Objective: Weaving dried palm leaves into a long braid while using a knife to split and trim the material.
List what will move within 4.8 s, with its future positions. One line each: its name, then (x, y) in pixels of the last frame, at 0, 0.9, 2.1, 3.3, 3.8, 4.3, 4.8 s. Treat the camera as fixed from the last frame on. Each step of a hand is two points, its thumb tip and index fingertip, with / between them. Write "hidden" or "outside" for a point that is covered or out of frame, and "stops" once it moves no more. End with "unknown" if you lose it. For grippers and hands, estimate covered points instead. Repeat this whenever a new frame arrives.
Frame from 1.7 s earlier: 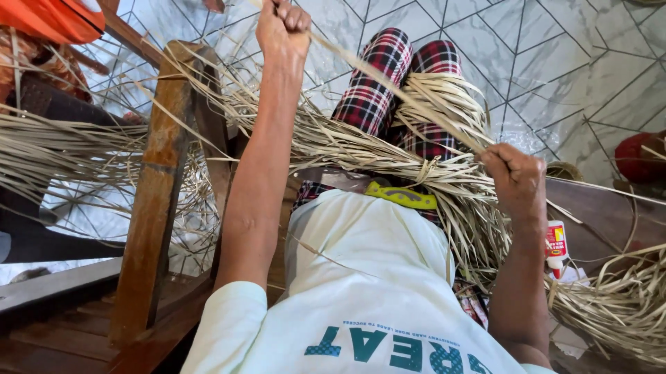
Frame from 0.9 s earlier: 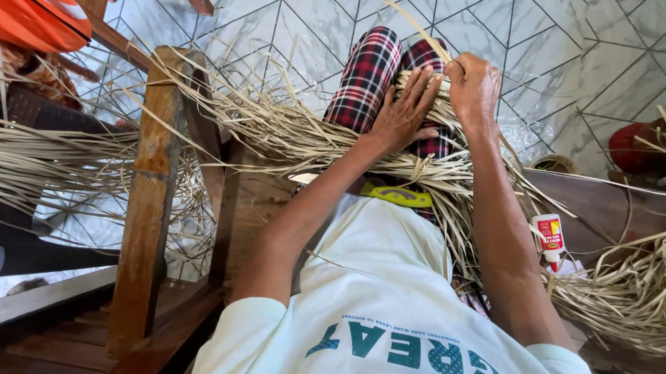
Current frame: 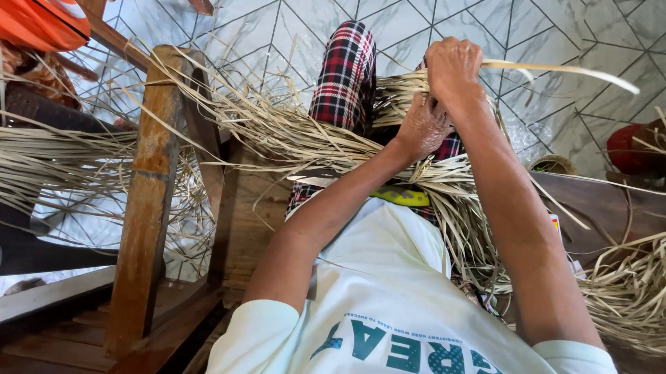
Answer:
large tied bundle of dried palm strips: (359, 156) (359, 156) (359, 156) (359, 156) (341, 154) (358, 135) (346, 148)
small bunch of curved palm strips: (404, 93) (402, 91) (433, 89) (456, 94) (414, 92) stops
left hand: (449, 125)/(454, 101) (444, 112)/(459, 85) (426, 104)/(427, 83) (440, 113)/(442, 85) (307, 189)/(308, 192) (352, 191)/(344, 170) (322, 124)/(329, 118)
right hand: (437, 64)/(438, 63) (432, 72)/(431, 67) (431, 133)/(436, 54) (449, 155)/(454, 122) (344, 184)/(344, 135) (360, 155)/(366, 135) (355, 164)/(362, 147)

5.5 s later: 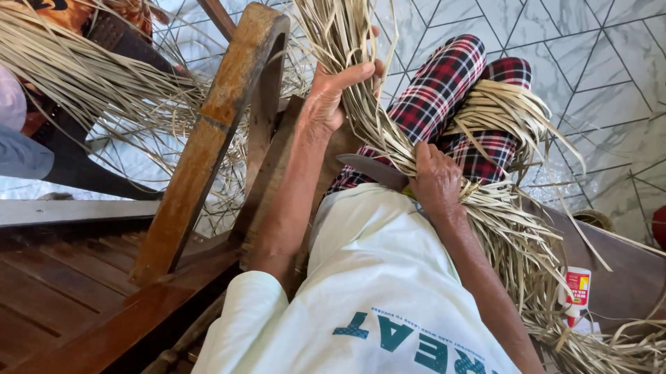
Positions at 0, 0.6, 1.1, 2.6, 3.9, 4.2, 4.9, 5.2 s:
large tied bundle of dried palm strips: (398, 149) (390, 151) (383, 150) (409, 169) (423, 174) (405, 166) (394, 168) (393, 168)
left hand: (373, 74)/(369, 31) (370, 86)/(370, 45) (352, 46)/(348, 20) (389, 147)/(386, 139) (382, 134)/(387, 125) (391, 138)/(391, 127) (386, 141)/(389, 132) (388, 145)/(391, 131)
right hand: (418, 167)/(420, 156) (413, 171)/(413, 156) (413, 168)/(411, 158) (455, 136)/(450, 123) (559, 150)/(546, 159) (430, 142)/(419, 136) (409, 128)/(412, 131) (424, 123)/(416, 118)

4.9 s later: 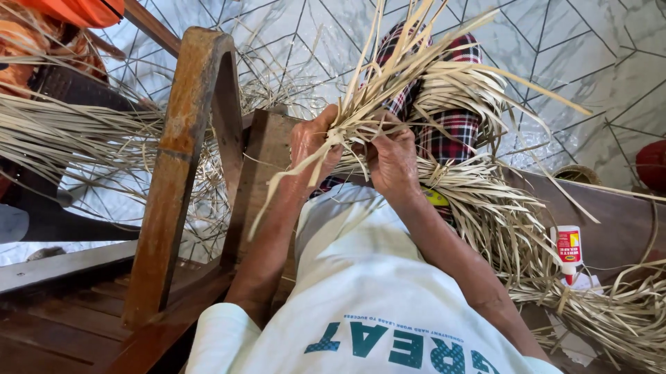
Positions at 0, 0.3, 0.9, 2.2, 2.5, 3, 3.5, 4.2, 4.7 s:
large tied bundle of dried palm strips: (359, 161) (358, 161) (371, 162) (389, 165) (385, 160) (356, 164) (363, 164) (401, 162) (401, 166)
left hand: (344, 135)/(345, 127) (347, 140)/(346, 125) (343, 147)/(351, 120) (337, 136)/(340, 128) (331, 130)/(336, 116) (348, 135)/(346, 122) (347, 150)/(360, 122) (347, 156)/(351, 128) (348, 158)/(340, 161)
right hand: (363, 119)/(367, 121) (376, 111)/(369, 108) (407, 97)/(409, 99) (553, 62)/(542, 75) (397, 108)/(387, 112) (360, 120)/(364, 120) (378, 116)/(372, 112) (453, 70)/(445, 67) (506, 52)/(504, 48)

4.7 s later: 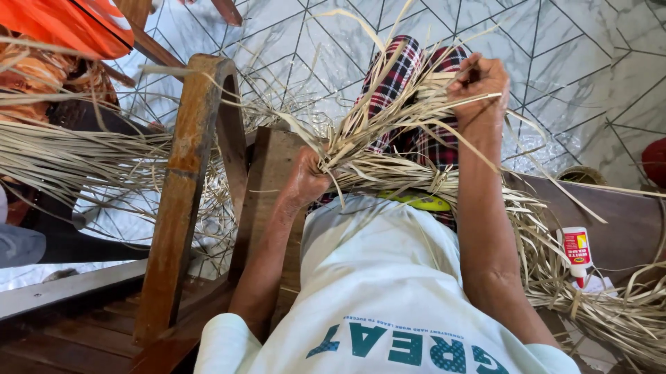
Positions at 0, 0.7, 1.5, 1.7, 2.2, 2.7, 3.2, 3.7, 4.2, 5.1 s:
large tied bundle of dried palm strips: (395, 175) (386, 173) (408, 172) (408, 174) (405, 174) (406, 175) (355, 170) (370, 165) stops
single dried palm strip: hidden hidden (423, 94) (423, 95) (413, 99) (414, 104) (423, 109) (416, 110) (416, 109) (403, 103)
left hand: (342, 169)/(334, 172) (318, 160)/(311, 132) (266, 144)/(306, 137) (296, 158)/(288, 134) (323, 152)/(313, 134) (309, 147)/(301, 134) (232, 135)/(182, 145) (229, 147)/(230, 137) (339, 135)/(347, 110) (326, 134)/(334, 145)
right hand: (486, 61)/(484, 57) (367, 125)/(371, 141) (351, 119)/(344, 138) (348, 124)/(344, 142) (335, 138)/(332, 136) (336, 137)/(334, 139) (352, 131)/(350, 135) (354, 131)/(349, 136) (350, 140)/(346, 143) (383, 129)/(381, 122)

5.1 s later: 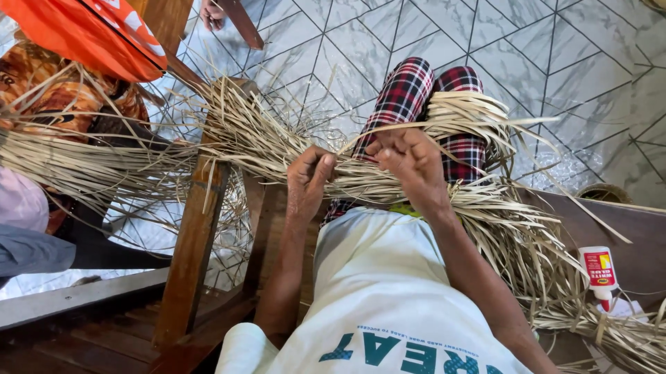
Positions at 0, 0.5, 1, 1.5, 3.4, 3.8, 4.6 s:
single dried palm strip: (401, 127) (372, 105) (286, 78) hidden (576, 126) (379, 127) (365, 130)
left hand: (329, 155)/(336, 165) (305, 144)/(313, 154) (248, 119)/(256, 129) (14, 98)/(10, 98) (322, 150)/(319, 152) (282, 119)/(281, 125) unknown
right hand: (382, 152)/(380, 145) (387, 205)/(390, 164) (392, 201)/(397, 182) (393, 194)/(400, 177) (639, 205)/(635, 214) (371, 191)/(372, 162) (379, 182)/(379, 157)

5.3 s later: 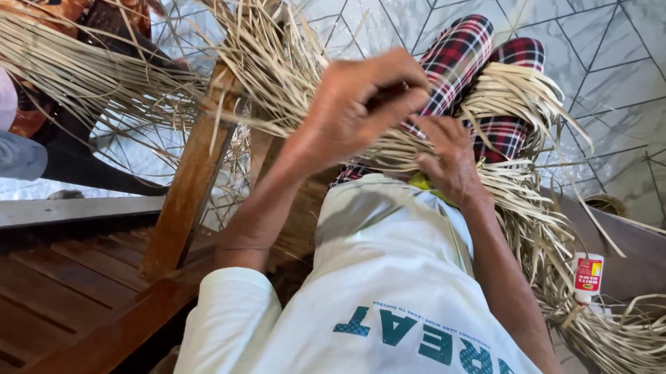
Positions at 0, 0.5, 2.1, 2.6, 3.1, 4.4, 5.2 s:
single dried palm strip: (442, 81) (485, 153) hidden (511, 166) (472, 77) (570, 79) (452, 37)
knife with yellow-green handle: (418, 181) (418, 181) (418, 181) (418, 181) (418, 181) (439, 173) (473, 198)
left hand: (419, 99)/(419, 98) (443, 145)/(440, 147) outside (469, 157)/(457, 156) (360, 70)/(345, 79) (403, 25)/(404, 37) (419, 68)/(427, 63)
right hand: (416, 158)/(414, 122) (532, 147)/(500, 141) (392, 159)/(410, 148) (503, 163)/(490, 101) unknown

